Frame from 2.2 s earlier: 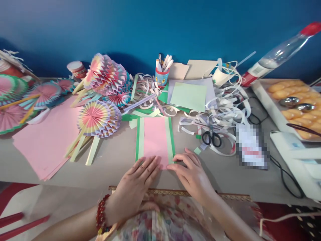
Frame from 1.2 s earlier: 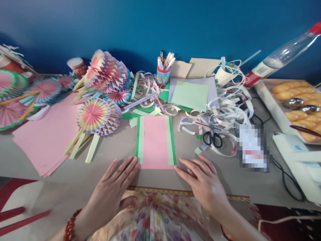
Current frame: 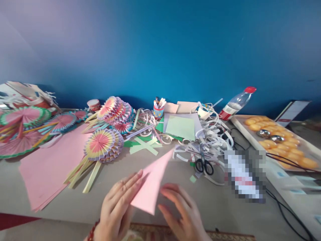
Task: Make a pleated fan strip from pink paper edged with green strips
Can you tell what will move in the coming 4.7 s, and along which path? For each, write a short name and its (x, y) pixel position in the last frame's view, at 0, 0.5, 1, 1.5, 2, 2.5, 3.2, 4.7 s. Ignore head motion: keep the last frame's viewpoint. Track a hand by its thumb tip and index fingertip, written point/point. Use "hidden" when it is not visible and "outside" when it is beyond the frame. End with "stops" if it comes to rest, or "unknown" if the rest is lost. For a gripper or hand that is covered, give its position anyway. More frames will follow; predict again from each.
pink paper sheet with green edge strips: (152, 181) (160, 171) (157, 175) (152, 173) (152, 173) (152, 171) stops
left hand: (131, 199)/(142, 182) (148, 194)/(154, 186) (145, 195)/(152, 192) (137, 203)/(143, 198) (138, 199)/(141, 201) (138, 191)/(138, 194) (138, 190)/(138, 195) (134, 193)/(142, 196)
right hand: (165, 204)/(162, 193) (169, 204)/(163, 201) (177, 201)/(171, 203) (173, 202)/(167, 202) (173, 201)/(169, 202) (168, 194)/(168, 195) (164, 189)/(171, 193) (167, 189)/(173, 193)

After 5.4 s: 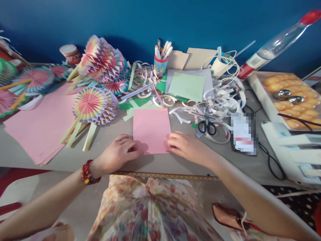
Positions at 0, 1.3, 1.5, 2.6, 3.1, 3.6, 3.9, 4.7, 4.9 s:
left hand: (135, 150)/(142, 153) (135, 152)/(150, 152) (135, 154)/(150, 152) (123, 160)/(138, 153) (117, 159)/(128, 157) unknown
right hand: (168, 149)/(172, 150) (173, 148)/(168, 150) (170, 151)/(163, 151) (175, 153)/(170, 153) (177, 151)/(172, 152) (161, 164)/(155, 162) (171, 168)/(167, 166) (163, 149)/(160, 151) (164, 149)/(162, 150)

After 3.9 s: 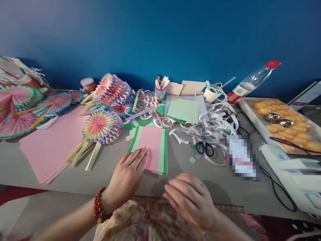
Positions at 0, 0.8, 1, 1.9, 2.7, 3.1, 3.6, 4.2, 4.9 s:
left hand: (140, 166)/(150, 152) (147, 170)/(154, 167) (147, 168)/(151, 170) (143, 164)/(146, 168) (138, 175)/(142, 175) (138, 171)/(140, 174) (138, 170)/(138, 174) (137, 171)/(138, 176) (136, 172)/(137, 176)
right hand: (170, 192)/(166, 189) (162, 171)/(159, 172) (163, 171)/(161, 172) (166, 168)/(165, 170) (169, 174)/(169, 179) (169, 171)/(170, 175) stops

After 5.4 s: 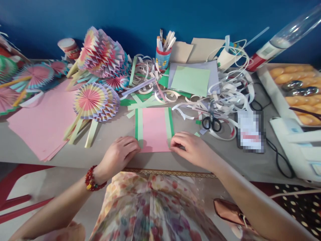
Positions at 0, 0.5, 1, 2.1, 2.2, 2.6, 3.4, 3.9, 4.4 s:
left hand: (138, 148)/(139, 152) (137, 148)/(139, 151) (135, 149)/(145, 147) (130, 160)/(145, 149) (130, 165)/(141, 149) (156, 192)/(161, 153) (155, 188)/(159, 150) (142, 177)/(146, 150) (153, 164)/(153, 149)
right hand: (174, 146)/(176, 150) (173, 147)/(175, 151) (173, 147)/(170, 148) (173, 152)/(161, 150) (173, 152)/(161, 150) (171, 154)/(162, 151) (189, 156)/(172, 148) (174, 152)/(169, 147) (165, 162)/(158, 158)

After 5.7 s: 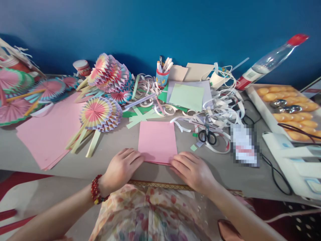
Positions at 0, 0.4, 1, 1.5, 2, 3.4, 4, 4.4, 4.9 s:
left hand: (140, 161)/(144, 159) (139, 159)/(141, 160) (141, 153)/(139, 157) (141, 153)/(139, 156) (142, 153)/(139, 155) (140, 155)/(139, 158) stops
right hand: (175, 165)/(170, 163) (176, 160)/(172, 162) (170, 155)/(170, 158) (170, 154)/(172, 157) (170, 154)/(172, 157) (173, 154)/(173, 157) (174, 155)/(176, 159) stops

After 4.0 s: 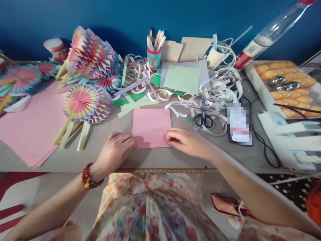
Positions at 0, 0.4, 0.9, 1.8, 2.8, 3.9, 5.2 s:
left hand: (134, 144)/(134, 147) (135, 144)/(134, 148) (135, 144)/(134, 148) (132, 146)/(151, 144) (151, 180)/(158, 147) (118, 160)/(126, 147) (138, 147)/(145, 140)
right hand: (170, 141)/(172, 145) (170, 142)/(172, 145) (170, 142)/(172, 146) (171, 144)/(158, 146) (183, 154)/(168, 145) (171, 145)/(166, 145) (167, 148)/(163, 149)

